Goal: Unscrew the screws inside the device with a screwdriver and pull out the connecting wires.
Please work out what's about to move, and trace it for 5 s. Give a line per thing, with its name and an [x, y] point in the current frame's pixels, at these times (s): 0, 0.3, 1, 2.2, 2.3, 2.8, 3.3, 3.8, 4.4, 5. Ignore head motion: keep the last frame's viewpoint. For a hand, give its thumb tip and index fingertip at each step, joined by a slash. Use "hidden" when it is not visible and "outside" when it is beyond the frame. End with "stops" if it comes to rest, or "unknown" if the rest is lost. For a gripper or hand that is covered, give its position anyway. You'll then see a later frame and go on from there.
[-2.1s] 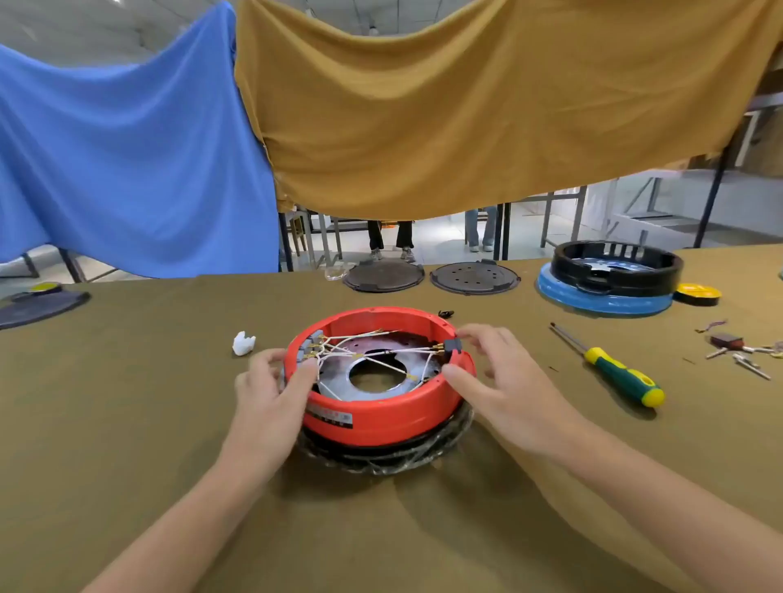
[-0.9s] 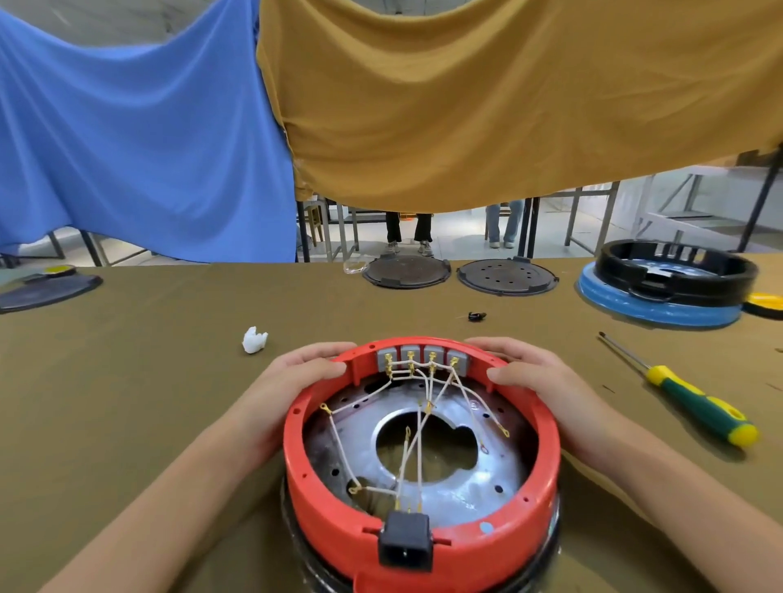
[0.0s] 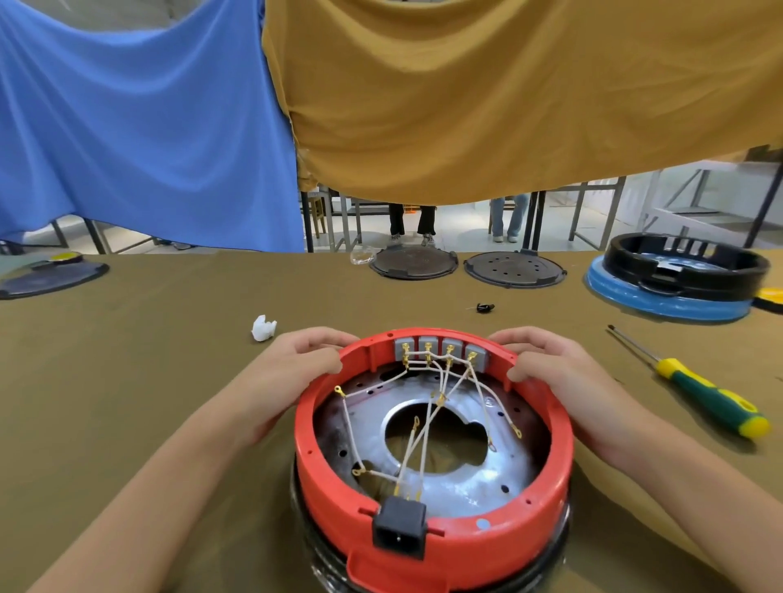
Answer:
red and black round cooker base: [432, 455] [430, 455] [423, 350] [433, 289] [433, 296] [425, 384] [416, 409] [429, 415] [438, 420] [439, 417]
slim silver precision screwdriver: hidden hidden [649, 435] [649, 435] [649, 435] [649, 435] [649, 435] [580, 332] [535, 335] [527, 324]
left hand: [342, 372]/[367, 354] [341, 374]/[372, 346] [310, 308]/[311, 268] [283, 277]/[304, 233] [275, 279]/[296, 234] [332, 353]/[335, 308] [335, 364]/[347, 325] [334, 377]/[360, 336] [346, 376]/[371, 323] [365, 358]/[345, 346]
right hand: [512, 379]/[486, 352] [503, 370]/[483, 349] [540, 302]/[517, 270] [509, 350]/[557, 229] [525, 330]/[561, 230] [508, 341]/[503, 366] [580, 326]/[591, 346] [574, 339]/[570, 356] [510, 335]/[492, 331] [519, 329]/[499, 325]

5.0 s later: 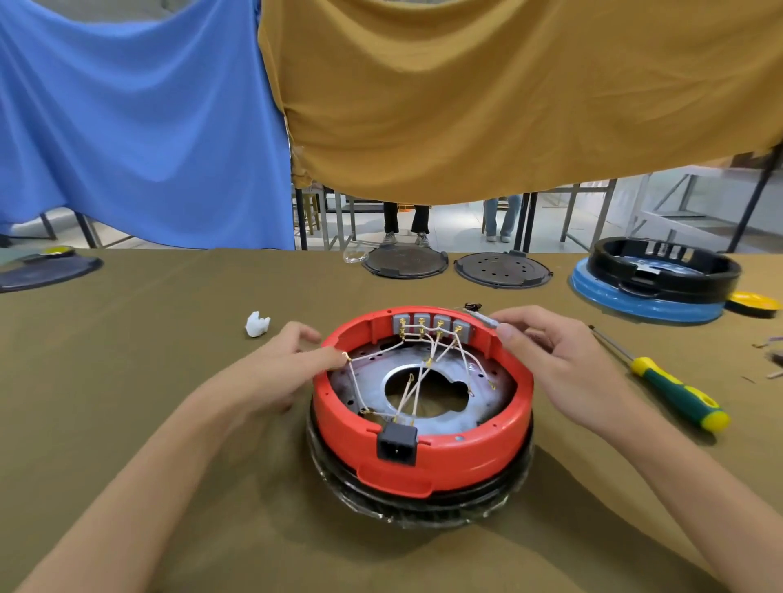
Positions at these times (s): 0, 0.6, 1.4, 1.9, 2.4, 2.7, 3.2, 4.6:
red and black round cooker base: [423, 410] [454, 408] stops
slim silver precision screwdriver: [492, 323] [522, 343] [479, 361] [463, 375] [439, 390] [435, 391] [431, 395] hidden
left hand: [354, 354]/[336, 342] [382, 329]/[387, 313] [397, 371]/[390, 384] [399, 384]/[387, 393] [389, 385]/[387, 391] [383, 384]/[383, 390] [386, 387]/[389, 392] [383, 399]/[383, 405]
right hand: [499, 328]/[482, 323] [491, 347]/[486, 341] [442, 344]/[435, 345] [436, 355]/[431, 357] [419, 383]/[406, 380] [416, 387]/[388, 374] [413, 388]/[385, 376] [406, 421]/[401, 415]

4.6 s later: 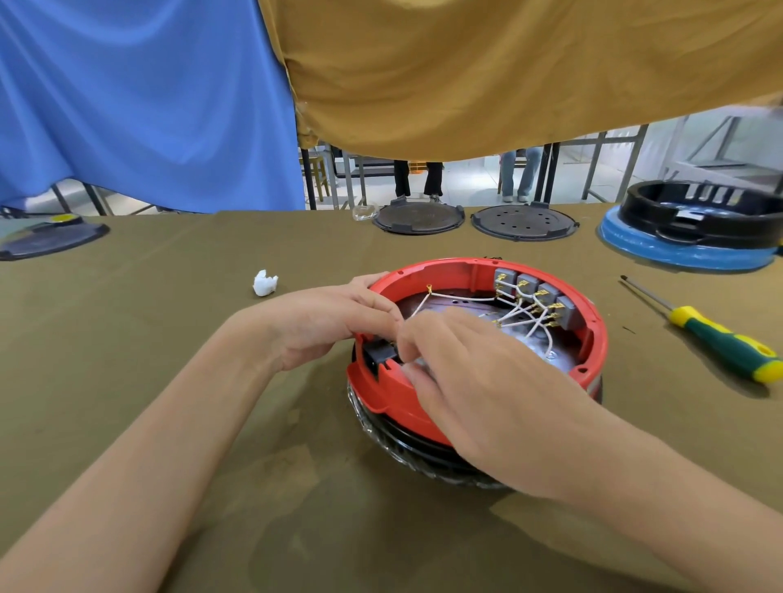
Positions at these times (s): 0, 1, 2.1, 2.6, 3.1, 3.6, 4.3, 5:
red and black round cooker base: [477, 367] [478, 367] [479, 368] [480, 370] [479, 374] [479, 374] [466, 377] [456, 377]
slim silver precision screwdriver: hidden hidden hidden [454, 329] [426, 284] [462, 267] [468, 248] hidden
white wire with brass terminals: hidden hidden hidden hidden [422, 345] [438, 296] [442, 283] [584, 283]
left hand: [398, 352]/[398, 359] [399, 355]/[396, 365] [391, 329]/[405, 299] [415, 348]/[405, 362] [415, 345]/[403, 362] [410, 318]/[411, 338] [434, 278]/[435, 283] [370, 302]/[389, 278]
right hand: [425, 374]/[419, 367] [428, 376]/[411, 374] [423, 347]/[376, 332] [422, 330]/[421, 328] [418, 330]/[417, 334] [444, 298]/[447, 309] [447, 286]/[442, 293] [576, 286]/[580, 295]

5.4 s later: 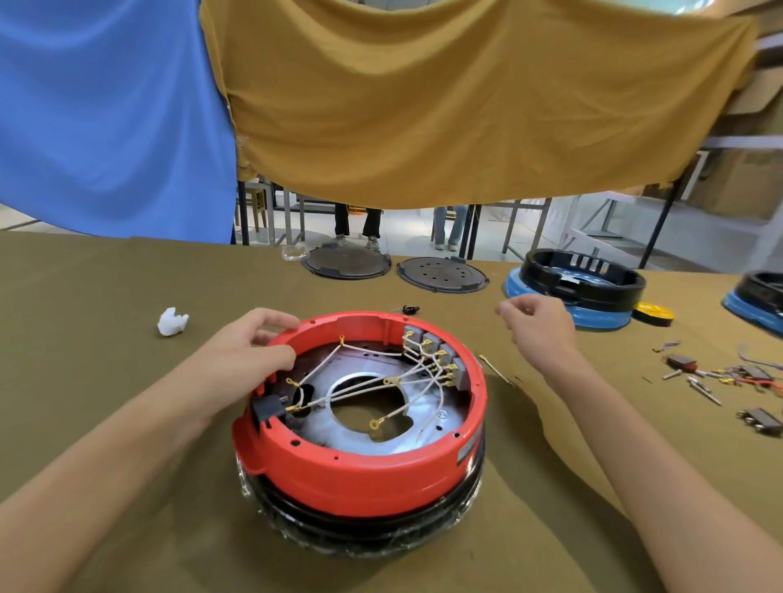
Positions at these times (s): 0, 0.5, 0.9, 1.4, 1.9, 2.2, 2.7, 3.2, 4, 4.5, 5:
red and black round cooker base: [363, 425] [373, 451] [379, 463] [380, 479] [350, 500] [340, 490] [332, 489] stops
slim silver precision screwdriver: hidden [441, 295] [439, 307] [423, 312] [408, 316] [401, 328] [401, 338] [399, 345] [402, 342] [410, 335] [405, 340]
white wire with brass terminals: [343, 395] [343, 395] [343, 395] [343, 395] [343, 395] [343, 395] [342, 420] stops
left hand: [288, 358]/[302, 326] [299, 351]/[307, 327] [276, 371]/[305, 346] [260, 389]/[303, 365] [298, 369]/[315, 362] [320, 350]/[324, 347] [372, 372]/[361, 385] [373, 375]/[370, 378] stops
right hand: [504, 304]/[495, 311] [422, 292]/[401, 289] [416, 315]/[409, 304] [415, 300]/[390, 304] [404, 295]/[394, 315] [394, 300]/[394, 330] [392, 304]/[403, 336] [384, 316]/[392, 346] [392, 313]/[398, 342] [404, 313]/[403, 335] [393, 321]/[399, 341]

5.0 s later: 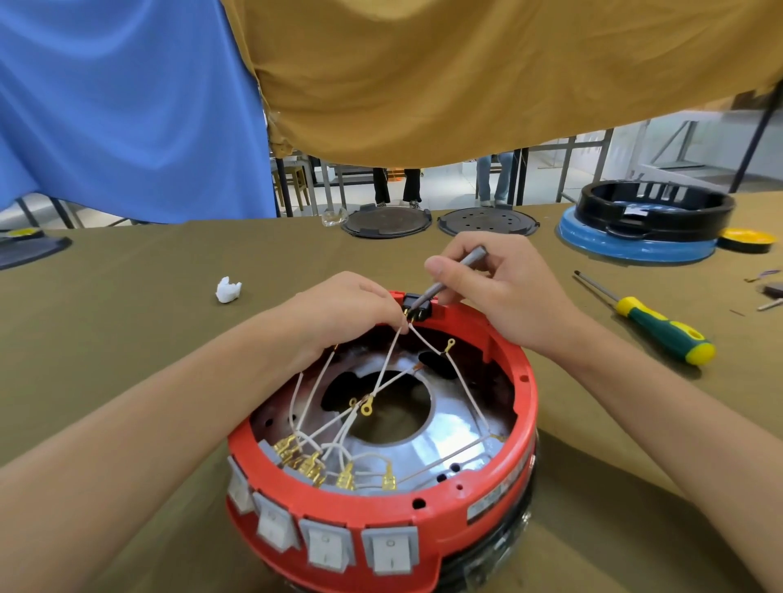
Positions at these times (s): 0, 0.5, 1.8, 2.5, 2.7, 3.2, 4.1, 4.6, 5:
slim silver precision screwdriver: [445, 281] [442, 285] [450, 279] [443, 285] [446, 283] [453, 270] [442, 241] [449, 227] [494, 215]
white wire with brass terminals: [385, 363] [385, 362] [381, 364] [382, 365] [381, 366] [359, 343] [406, 268] [396, 261] [412, 258]
left hand: [410, 322]/[414, 328] [410, 323]/[412, 330] [408, 324]/[412, 331] [410, 323]/[412, 332] [408, 325]/[411, 332] [406, 316]/[407, 325] [406, 286]/[415, 298] [408, 282]/[416, 290] [390, 248]/[412, 256]
right hand: [430, 262]/[438, 282] [422, 269]/[430, 287] [442, 259]/[443, 280] [425, 280]/[429, 292] [433, 270]/[436, 288] [451, 241]/[443, 271] [424, 273]/[435, 269] [422, 254]/[444, 246] [460, 222]/[484, 214]

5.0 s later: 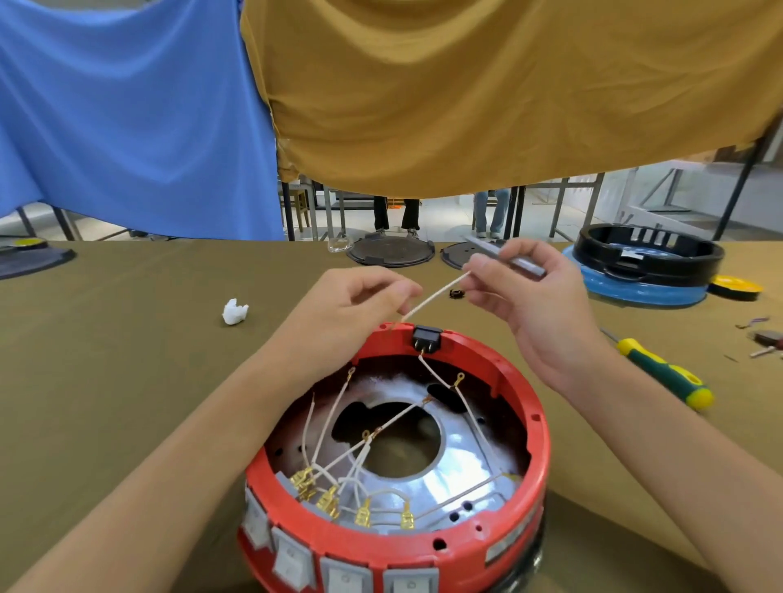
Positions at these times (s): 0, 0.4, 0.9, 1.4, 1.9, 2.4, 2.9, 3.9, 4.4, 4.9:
red and black round cooker base: [396, 460] [396, 460] [401, 450] [410, 447] [424, 448] [426, 451] [427, 414] [413, 473] [415, 473] [417, 467]
slim silver precision screwdriver: [505, 257] [556, 267] [536, 310] [527, 272] [481, 289] [473, 298] [473, 298] [474, 296] [446, 295] [412, 293]
white wire with brass terminals: [433, 297] [515, 304] [554, 364] [555, 364] hidden hidden hidden hidden hidden hidden
left hand: [406, 284]/[427, 292] [356, 321]/[373, 307] [368, 336]/[382, 328] [350, 341]/[366, 329] [332, 365]/[350, 346] [331, 355]/[343, 342] [333, 354]/[341, 323] [364, 359]/[381, 328] [375, 354]/[382, 327] [390, 365]/[367, 350]
right hand: [474, 262]/[496, 256] [548, 275]/[566, 261] [527, 327]/[527, 320] [515, 269]/[510, 275] [471, 330]/[466, 302] [460, 341]/[459, 310] [485, 309]/[482, 297] [473, 290]/[455, 295] [445, 277]/[432, 293] [401, 269]/[404, 295]

